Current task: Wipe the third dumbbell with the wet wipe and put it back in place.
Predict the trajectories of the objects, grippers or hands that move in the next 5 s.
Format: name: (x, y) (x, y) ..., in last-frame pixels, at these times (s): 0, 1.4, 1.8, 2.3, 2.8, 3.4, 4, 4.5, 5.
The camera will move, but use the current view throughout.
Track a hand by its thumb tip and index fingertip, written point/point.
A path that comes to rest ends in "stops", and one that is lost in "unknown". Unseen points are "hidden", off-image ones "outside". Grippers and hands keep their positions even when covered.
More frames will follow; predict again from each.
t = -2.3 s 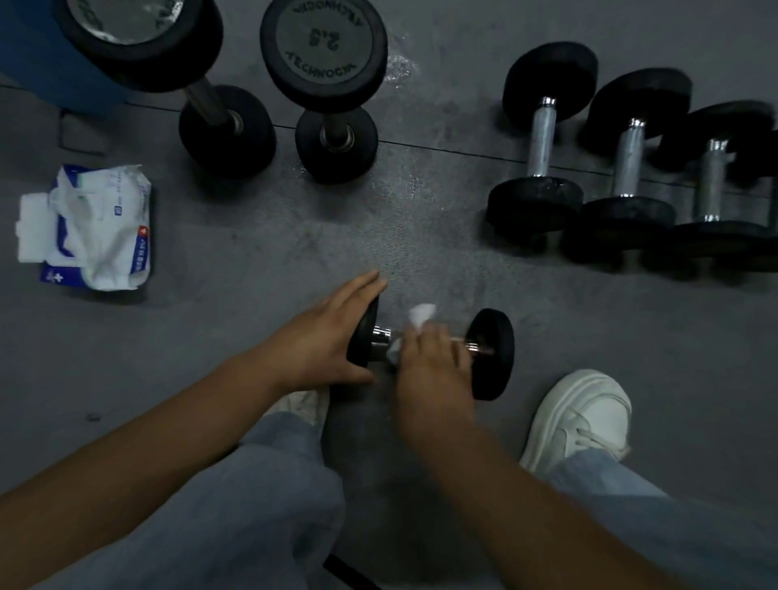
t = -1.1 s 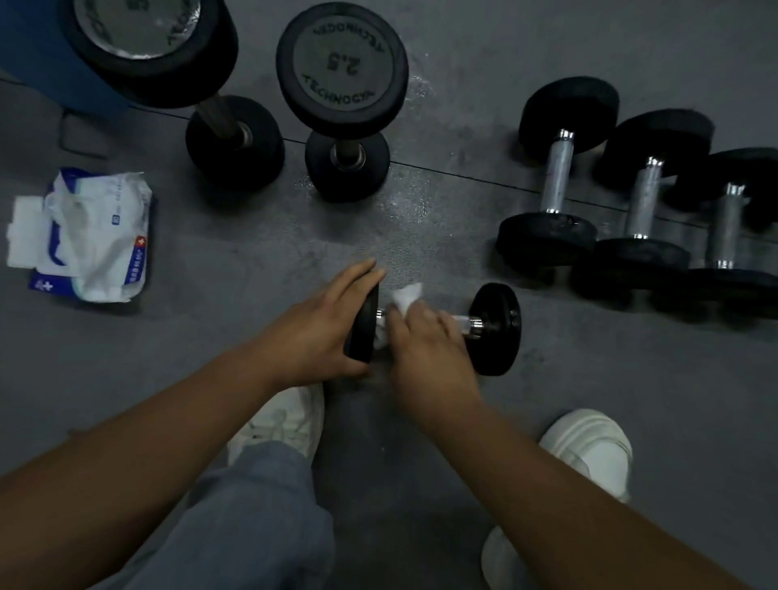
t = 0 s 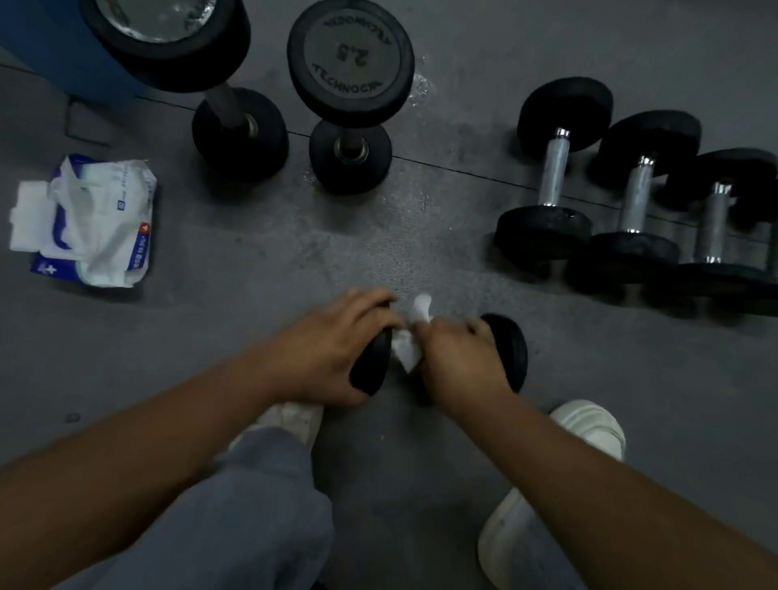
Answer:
small black 2.5 dumbbell: (438, 353) (428, 407) (441, 261) (435, 274) (423, 342) (405, 407) (431, 291) (431, 349) (433, 389)
white wet wipe: (412, 333) (416, 384) (423, 249) (414, 257) (415, 315) (401, 386) (437, 265) (433, 322) (426, 359)
left hand: (373, 393)/(401, 321) (368, 460)/(398, 353) (374, 308)/(400, 226) (384, 304)/(387, 201) (367, 377)/(381, 277) (343, 456)/(375, 342) (372, 337)/(382, 232) (373, 399)/(388, 291) (368, 447)/(388, 354)
right hand: (421, 348)/(417, 303) (423, 411)/(414, 360) (431, 268)/(433, 231) (408, 307)/(416, 253) (399, 356)/(408, 321) (407, 414)/(397, 388) (425, 297)/(430, 271) (421, 360)/(417, 323) (426, 388)/(423, 358)

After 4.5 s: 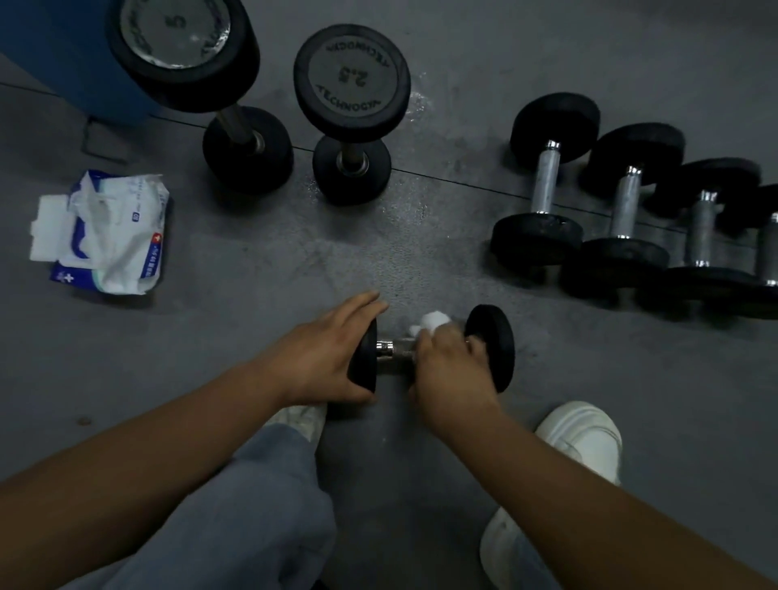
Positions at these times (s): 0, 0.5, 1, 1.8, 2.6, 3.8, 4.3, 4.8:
small black 2.5 dumbbell: (430, 350) (433, 390) (426, 269) (431, 272) (431, 274) (426, 342) (426, 364) (426, 320)
white wet wipe: (432, 325) (425, 361) (398, 242) (422, 225) (429, 261) hidden hidden hidden
left hand: (375, 399)/(388, 295) (371, 445)/(390, 356) (359, 310)/(383, 227) (364, 318)/(373, 225) (372, 320)/(377, 227) (365, 392)/(377, 300) (372, 419)/(373, 305) (373, 366)/(386, 264)
right hand: (421, 361)/(417, 326) (426, 389)/(423, 361) (401, 275)/(395, 252) (421, 255)/(410, 225) (436, 273)/(429, 251) (403, 322)/(398, 316) (380, 368)/(374, 344) (395, 309)/(387, 299)

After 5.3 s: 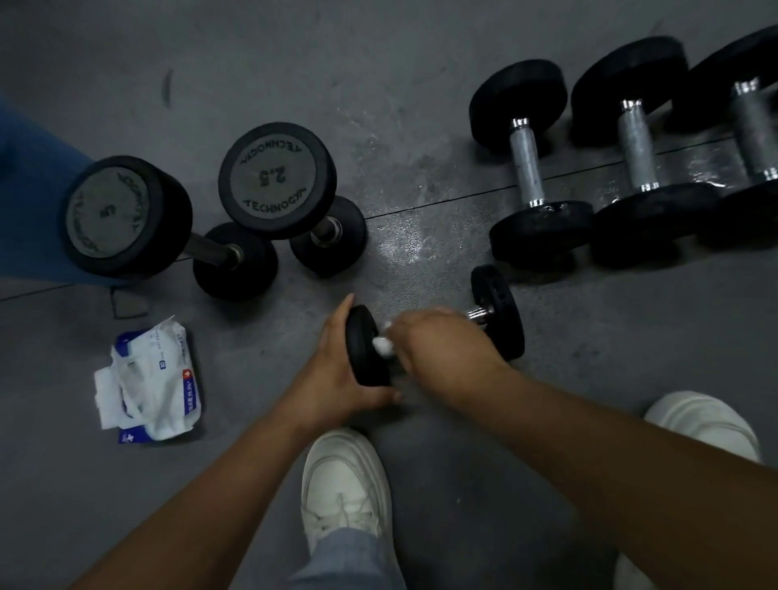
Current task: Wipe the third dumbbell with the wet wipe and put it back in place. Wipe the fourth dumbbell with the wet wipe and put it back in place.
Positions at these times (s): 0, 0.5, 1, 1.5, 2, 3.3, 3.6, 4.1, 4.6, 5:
small black 2.5 dumbbell: (434, 330) (428, 316) (450, 382) (467, 433) (479, 454) (419, 264) (441, 155) (425, 160) stops
black dumbbell with chrome handle: (528, 164) (528, 164) (528, 164) (528, 164) (528, 164) (528, 164) (528, 164) (528, 164) (527, 177) (484, 294)
white wet wipe: (384, 343) (407, 353) (430, 363) (466, 402) hidden (518, 199) (567, 99) (537, 186) (512, 259) (495, 310)
left hand: (407, 401)/(352, 294) (392, 375)/(361, 290) (407, 462)/(382, 346) (421, 526)/(388, 392) (432, 549)/(410, 426) (442, 318)/(468, 188) (470, 192)/(502, 58) (554, 201)/(546, 147) (584, 220)/(517, 243) (459, 378)/(403, 315)
right hand: (389, 348)/(390, 333) (383, 344)/(374, 321) (425, 413)/(421, 365) (456, 463)/(448, 397) (445, 451)/(436, 433) (514, 237)/(503, 213) (573, 117)/(558, 95) (548, 141)/(560, 146) (505, 152)/(523, 162) (479, 275)/(486, 287)

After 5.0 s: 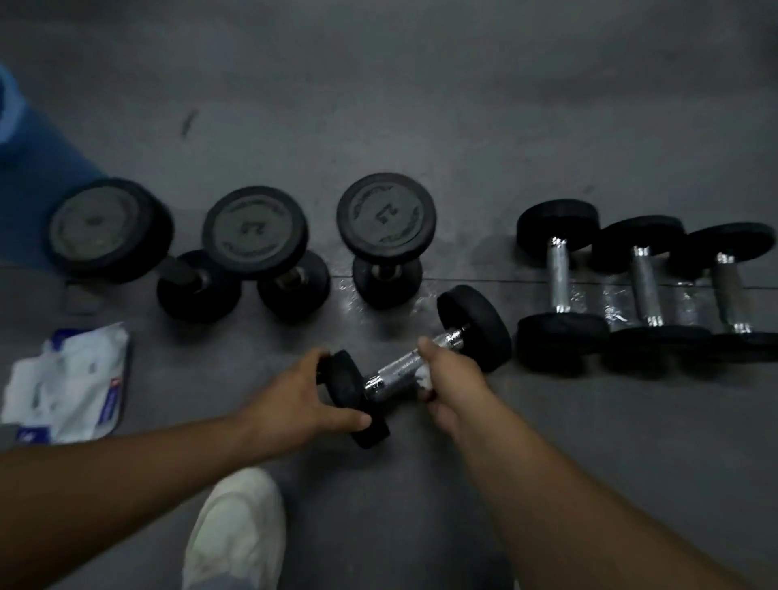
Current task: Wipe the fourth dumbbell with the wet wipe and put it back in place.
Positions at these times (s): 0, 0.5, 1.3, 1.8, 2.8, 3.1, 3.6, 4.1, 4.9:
black dumbbell with chrome handle: (416, 362) (411, 484) (409, 444) (413, 444) stops
white wet wipe: (423, 378) (412, 506) (361, 440) (361, 439) (359, 436) (361, 452) (364, 462) (359, 444) (354, 447)
left hand: (373, 431)/(342, 365) (331, 566)/(335, 430) (339, 497)/(347, 383) (334, 496)/(352, 392) (351, 479)/(341, 387) (343, 486)/(343, 387) stops
right hand: (416, 345)/(419, 357) (414, 466)/(408, 481) (363, 439)/(352, 426) (360, 452)/(363, 403) (356, 480)/(362, 423) (365, 452)/(361, 428) (371, 453)/(364, 436) (359, 450)/(361, 443) (366, 448)/(362, 440)

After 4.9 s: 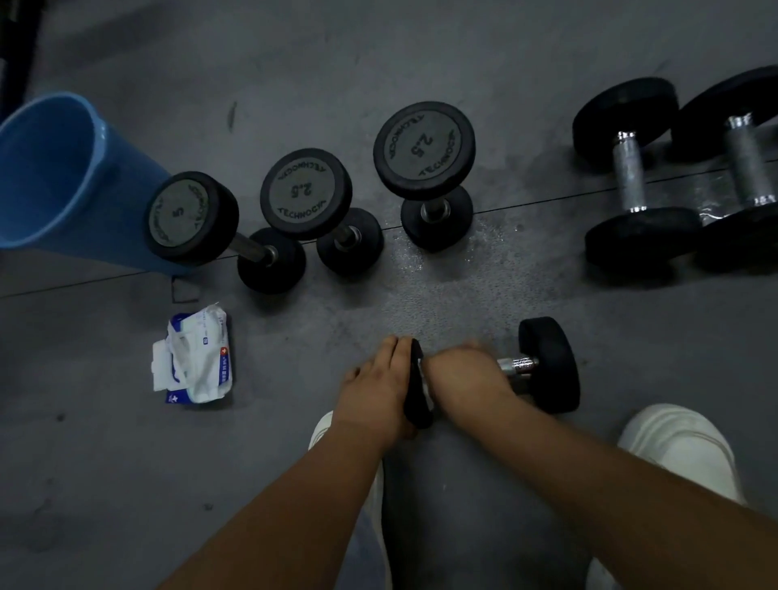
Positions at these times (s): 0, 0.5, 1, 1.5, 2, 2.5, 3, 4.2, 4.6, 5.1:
white wet wipe: (427, 383) (427, 377) (427, 384) (428, 391) (427, 389) (428, 387) (430, 385) (437, 361) (439, 373) (441, 381)
right hand: (437, 382)/(433, 377) (436, 376)/(434, 365) (436, 376)/(433, 371) (436, 379)/(433, 374) (429, 390)/(431, 354) (433, 382)/(431, 371) (437, 380)/(436, 374) (427, 361)/(422, 380) (425, 378)/(426, 381) (439, 399)/(437, 396)

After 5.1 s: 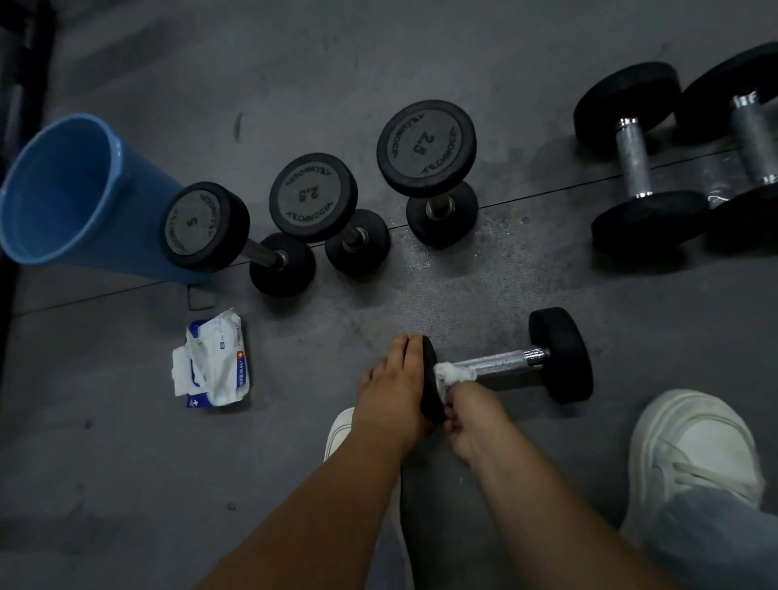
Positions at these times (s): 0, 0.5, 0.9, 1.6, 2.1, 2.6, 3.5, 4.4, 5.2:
white wet wipe: (452, 377) (451, 381) (448, 376) (446, 356) (449, 367) (449, 354) (451, 362) (451, 357) (453, 353)
left hand: (444, 420)/(417, 329) (444, 415)/(420, 329) (442, 413)/(417, 330) (442, 408)/(421, 332) (442, 412)/(421, 332) (438, 412)/(419, 329) (440, 412)/(421, 331) (440, 408)/(427, 333) (446, 399)/(431, 327)
right hand: (451, 395)/(449, 392) (435, 370)/(432, 386) (444, 373)/(440, 387) (435, 352)/(445, 365) (432, 365)/(442, 369) (434, 349)/(443, 360) (436, 361)/(453, 370) (433, 355)/(447, 368) (431, 352)/(443, 361)

